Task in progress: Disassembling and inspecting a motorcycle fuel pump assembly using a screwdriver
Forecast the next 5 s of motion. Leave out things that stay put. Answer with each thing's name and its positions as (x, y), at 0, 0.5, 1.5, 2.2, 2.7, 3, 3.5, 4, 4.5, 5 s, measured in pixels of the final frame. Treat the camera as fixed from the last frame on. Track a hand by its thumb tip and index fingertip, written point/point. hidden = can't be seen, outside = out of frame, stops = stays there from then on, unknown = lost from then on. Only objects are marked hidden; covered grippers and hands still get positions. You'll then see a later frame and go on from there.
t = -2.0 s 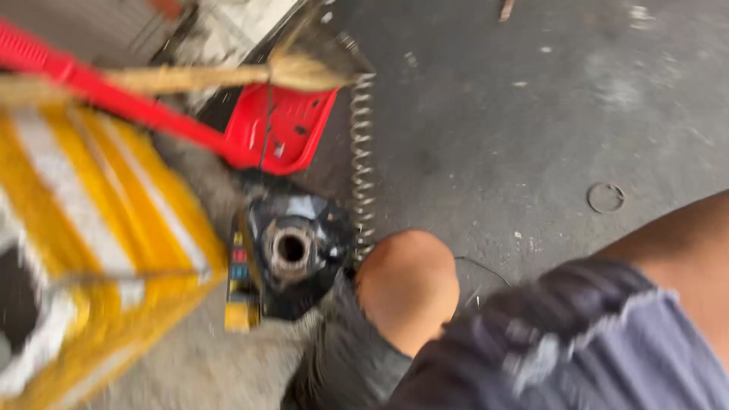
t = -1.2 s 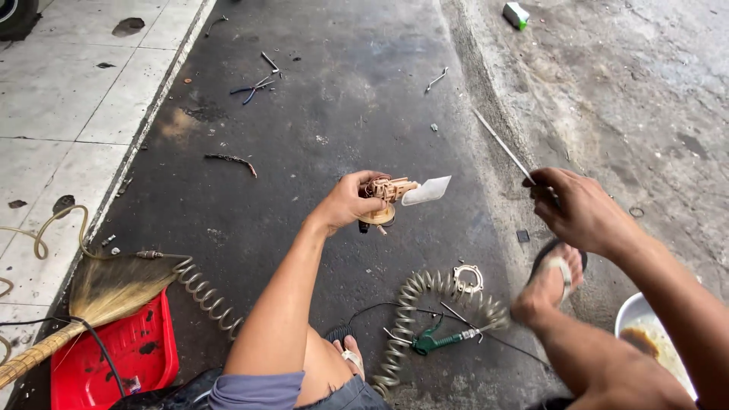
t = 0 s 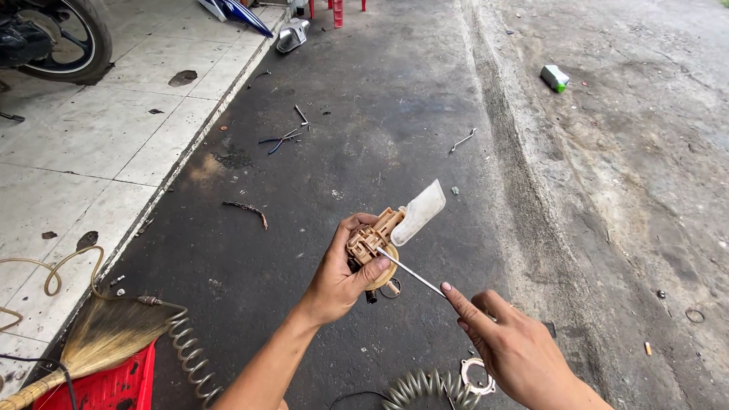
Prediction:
beige fuel pump assembly with white strainer: (376, 241) (373, 244) (370, 245) (387, 260) (390, 274) (393, 278) (389, 271) (415, 279) (434, 270) (411, 272)
long screwdriver with yellow handle: (443, 295) (437, 307) (452, 300) (469, 314) (472, 321) (469, 328) (494, 327) (465, 281) (484, 272) (462, 284)
left hand: (385, 263)/(378, 221) (382, 261)/(375, 221) (377, 262)/(357, 216) (381, 269)/(374, 246) (383, 292)/(383, 253) (378, 278)/(391, 256) (380, 284)/(384, 237) (408, 299)/(401, 248) (432, 298)/(394, 236) (403, 283)/(415, 259)
right hand: (465, 326)/(445, 286) (462, 340)/(439, 300) (468, 329)/(449, 292) (503, 348)/(468, 310) (509, 356)/(473, 316) (512, 365)/(473, 323) (526, 362)/(496, 322) (443, 310)/(442, 287) (450, 298)/(447, 278) (450, 319)/(452, 275)

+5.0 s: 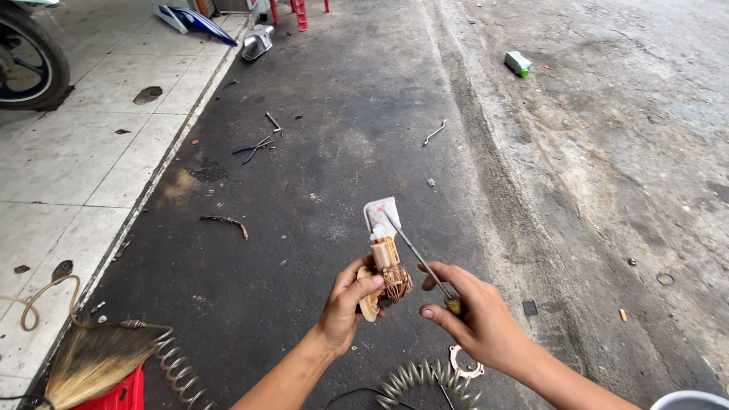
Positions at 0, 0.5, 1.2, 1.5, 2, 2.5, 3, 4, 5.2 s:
beige fuel pump assembly with white strainer: (386, 271) (352, 249) (353, 252) (355, 256) (365, 263) (357, 261) (358, 246) (390, 256) (370, 241)
long screwdriver with yellow handle: (434, 278) (442, 309) (440, 313) (443, 315) (443, 323) (430, 323) (473, 292) (422, 258) (436, 264)
left hand: (378, 283)/(390, 258) (342, 258)/(354, 241) (340, 262)/(354, 244) (342, 262)/(359, 244) (356, 267)/(360, 250) (346, 269)/(351, 251) (350, 252)/(359, 243) (383, 267)/(378, 249) (388, 271)/(368, 225)
right hand: (425, 313)/(424, 270) (470, 343)/(443, 306) (469, 350)/(442, 312) (477, 351)/(443, 314) (481, 360)/(449, 324) (458, 360)/(430, 328) (467, 319)/(474, 317) (409, 278)/(426, 287) (431, 298)/(424, 285)

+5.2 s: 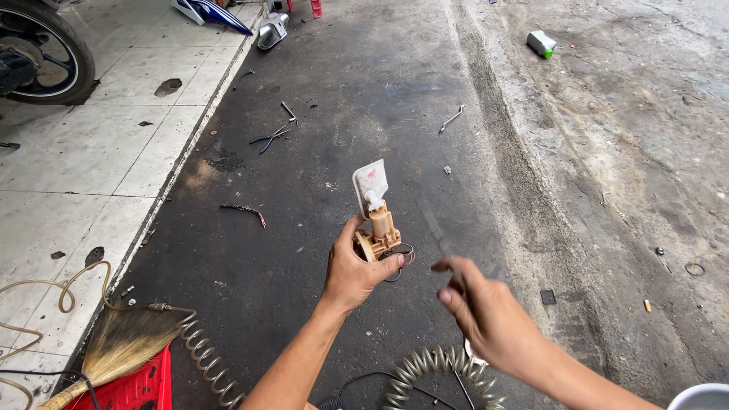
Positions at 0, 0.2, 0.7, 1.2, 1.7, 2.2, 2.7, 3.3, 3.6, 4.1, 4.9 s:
beige fuel pump assembly with white strainer: (380, 231) (375, 226) (369, 218) (367, 218) (367, 217) (367, 218) (368, 222) (366, 223) (370, 229) (354, 217) (363, 221)
long screwdriver with yellow handle: (448, 254) (436, 300) (434, 292) (437, 289) (435, 289) (434, 286) (431, 285) (422, 288) (430, 283) (411, 282) (438, 295)
left hand: (398, 262)/(379, 215) (388, 259)/(371, 212) (383, 252)/(366, 218) (379, 248)/(363, 221) (376, 248)/(362, 222) (370, 249)/(363, 220) (369, 253)/(365, 224) (367, 253)/(361, 228) (367, 256)/(362, 231) (359, 248)/(363, 225) (374, 255)/(359, 221)
right hand: (442, 288)/(435, 275) (451, 327)/(430, 292) (446, 327)/(434, 281) (457, 326)/(444, 278) (459, 329)/(440, 278) (469, 331)/(440, 285) (470, 331)/(437, 284) (456, 342)/(427, 290) (472, 328)/(433, 284) (438, 334)/(415, 282) (476, 343)/(442, 296)

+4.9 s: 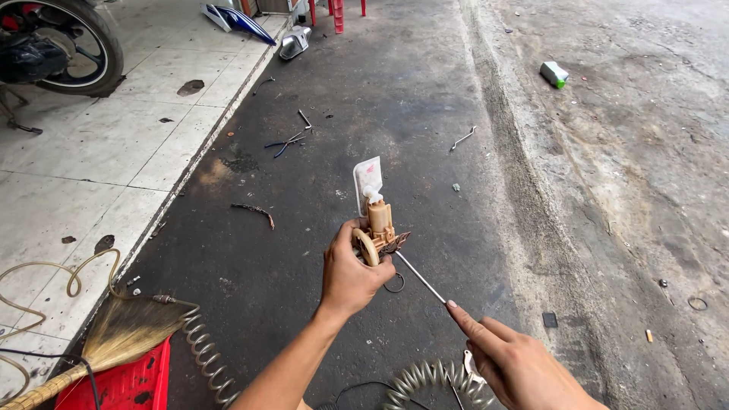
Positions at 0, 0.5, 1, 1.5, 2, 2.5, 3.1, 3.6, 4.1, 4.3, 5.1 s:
beige fuel pump assembly with white strainer: (378, 228) (391, 240) (390, 238) (393, 246) (397, 249) (395, 240) (399, 258) (414, 305) (402, 278) (399, 285) (374, 264)
long screwdriver with yellow handle: (448, 305) (449, 303) (441, 306) (445, 310) (446, 299) (439, 287) (461, 338) (470, 298) (449, 303) (445, 313) (474, 329)
left hand: (386, 262)/(373, 227) (390, 270)/(377, 228) (390, 278)/(378, 233) (384, 282)/(376, 237) (384, 283)/(379, 239) (384, 270)/(379, 231) (378, 271)/(387, 245) (399, 295)/(411, 302) (382, 302)/(392, 250) (381, 281)/(402, 253) (347, 246)/(380, 237)
right hand: (483, 356)/(452, 307) (480, 354)/(451, 303) (478, 354)/(449, 307) (491, 359)/(450, 311) (488, 350)/(451, 303) (471, 334)/(443, 283) (498, 390)/(471, 336) (446, 340)/(462, 311) (428, 329)/(441, 318) (424, 342)/(436, 331) (503, 372)/(477, 319)

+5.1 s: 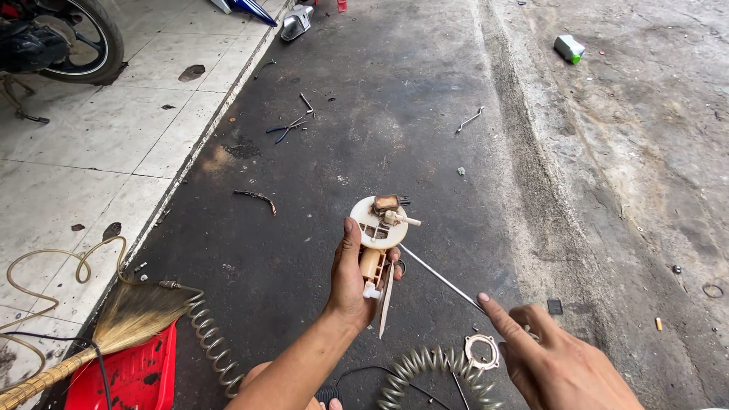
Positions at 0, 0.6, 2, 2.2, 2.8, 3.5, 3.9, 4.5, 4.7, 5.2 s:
beige fuel pump assembly with white strainer: (377, 243) (375, 244) (378, 242) (377, 244) (371, 242) (368, 237) (363, 236) stops
long screwdriver with yellow handle: (480, 307) (462, 312) (450, 315) (448, 310) (446, 303) (442, 305) (432, 297) (432, 294) (433, 297) (432, 290)
left hand: (349, 224)/(384, 215) (352, 228)/(380, 227) (360, 229)/(380, 223) (356, 230)/(380, 231) (348, 230)/(374, 228) (346, 226)/(371, 225) (343, 224)/(367, 222) stops
right hand: (509, 350)/(483, 299) (495, 363)/(467, 311) (494, 352)/(454, 313) (492, 368)/(453, 307) (472, 348)/(448, 307) (482, 338)/(443, 300) (457, 336)/(433, 303) (454, 335)/(435, 295) (476, 333)/(434, 292) (461, 326)/(434, 295)

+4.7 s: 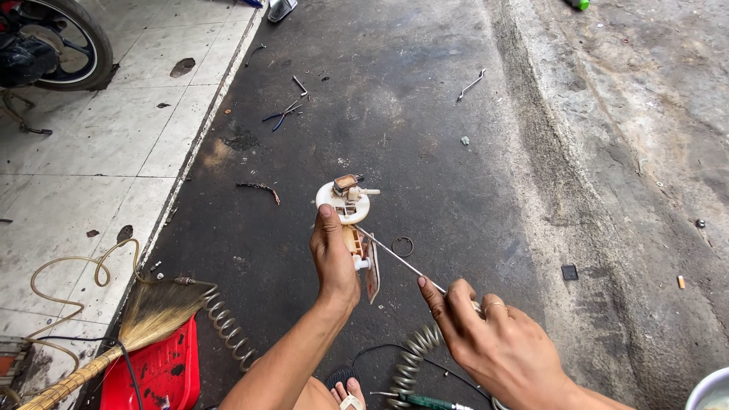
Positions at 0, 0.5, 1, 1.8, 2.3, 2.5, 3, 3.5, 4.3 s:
long screwdriver with yellow handle: (427, 279) (425, 272) (421, 276) (410, 267) (427, 253) (430, 246) (428, 264) (424, 256) (435, 266)
left hand: (323, 212)/(352, 207) (324, 212)/(352, 212) (325, 213)/(350, 209) (316, 208)/(342, 208) (310, 211)/(347, 212) (305, 211)/(347, 206) (323, 213)/(349, 205) (304, 210)/(342, 203) (316, 224)/(347, 202)
right hand: (474, 312)/(427, 274) (456, 306)/(428, 277) (463, 313)/(424, 268) (438, 301)/(412, 274) (454, 281)/(425, 253) (456, 271)/(428, 248) (458, 297)/(433, 271) (451, 289)/(423, 254) (467, 300)/(435, 264)

